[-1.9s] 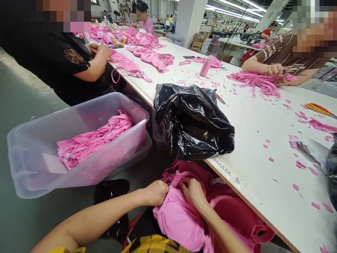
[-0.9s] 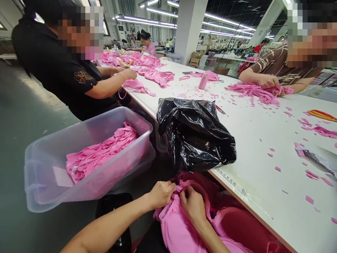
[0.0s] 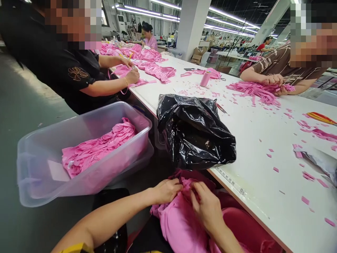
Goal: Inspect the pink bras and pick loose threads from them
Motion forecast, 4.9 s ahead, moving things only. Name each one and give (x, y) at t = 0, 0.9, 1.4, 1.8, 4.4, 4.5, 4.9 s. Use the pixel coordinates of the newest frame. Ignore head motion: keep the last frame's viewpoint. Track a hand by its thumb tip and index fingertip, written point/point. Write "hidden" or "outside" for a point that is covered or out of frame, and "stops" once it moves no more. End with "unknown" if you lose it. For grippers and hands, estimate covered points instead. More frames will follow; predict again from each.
pink bra: (182, 207) (191, 207) (186, 207) (183, 205) hidden hidden (187, 215)
left hand: (181, 192)/(181, 193) (189, 191)/(188, 195) (185, 189)/(186, 185) (188, 190)/(186, 185) unknown

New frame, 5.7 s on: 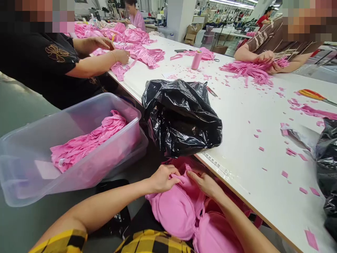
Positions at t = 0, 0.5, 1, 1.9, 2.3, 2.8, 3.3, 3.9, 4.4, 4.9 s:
right hand: (186, 170)/(182, 174) (186, 167)/(181, 169) (185, 172)/(181, 171) (186, 170)/(182, 176) (192, 177)/(187, 177) (185, 179)/(182, 181) (181, 178)/(179, 180) (183, 180)/(180, 181) stops

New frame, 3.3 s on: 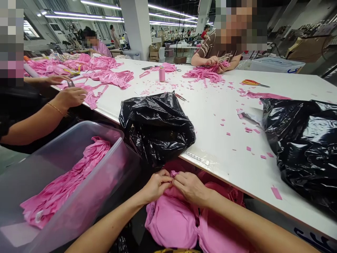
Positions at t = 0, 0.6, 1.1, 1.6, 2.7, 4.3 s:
pink bra: (175, 195) (174, 196) (175, 196) (176, 197) (178, 189) (177, 199)

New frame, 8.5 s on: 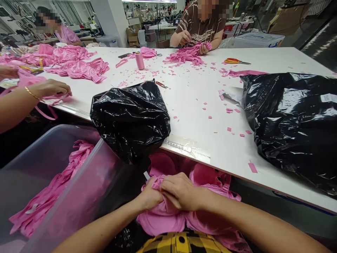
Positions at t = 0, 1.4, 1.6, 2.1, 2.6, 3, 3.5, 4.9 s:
pink bra: (167, 198) (167, 190) (167, 191) (165, 193) (165, 189) (167, 189) (161, 191) (162, 190)
left hand: (167, 195)/(167, 193) (156, 186)/(153, 187) (158, 187)/(159, 177) (154, 188)/(158, 189) (153, 179)/(152, 181) (152, 177)/(155, 177) (153, 183)/(154, 183) (150, 184)/(148, 184)
right hand: (165, 190)/(164, 196) (174, 186)/(172, 179) (173, 184)/(173, 184) (170, 182)/(171, 184) (166, 182)/(166, 180) (172, 178)/(175, 182) (169, 185)/(165, 187) (180, 187)/(176, 183)

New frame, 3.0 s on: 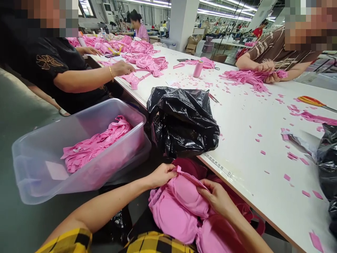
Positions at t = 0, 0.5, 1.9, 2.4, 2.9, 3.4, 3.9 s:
pink bra: (187, 193) (183, 192) (181, 192) (182, 191) (183, 193) (186, 193) (184, 194)
left hand: (177, 175)/(179, 177) (178, 181)/(177, 181) (174, 180)/(171, 178) (170, 175)/(167, 176) (173, 177)/(172, 177) (182, 181)/(181, 182) (179, 190)/(180, 189)
right hand: (197, 186)/(197, 192) (195, 191)/(189, 191) (199, 200)/(196, 193) (199, 191)/(199, 199) (202, 194)/(199, 201) (195, 180)/(192, 186) (194, 195)/(189, 189)

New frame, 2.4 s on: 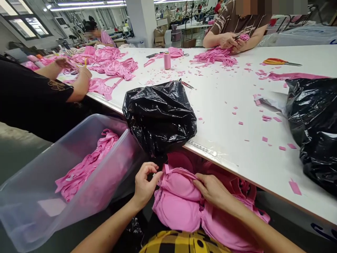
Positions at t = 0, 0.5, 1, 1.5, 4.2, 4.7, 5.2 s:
pink bra: (181, 185) (182, 187) (185, 186) (183, 188) (174, 176) stops
black plastic bag: (160, 117) (160, 117) (160, 117) (160, 117) hidden hidden (156, 124)
left hand: (162, 175)/(160, 177) (167, 176)/(167, 175) (176, 177)/(176, 177) (175, 186)/(176, 184) unknown
right hand: (195, 180)/(197, 188) (198, 182)/(197, 190) (187, 171)/(187, 177) (191, 185)/(185, 181) unknown

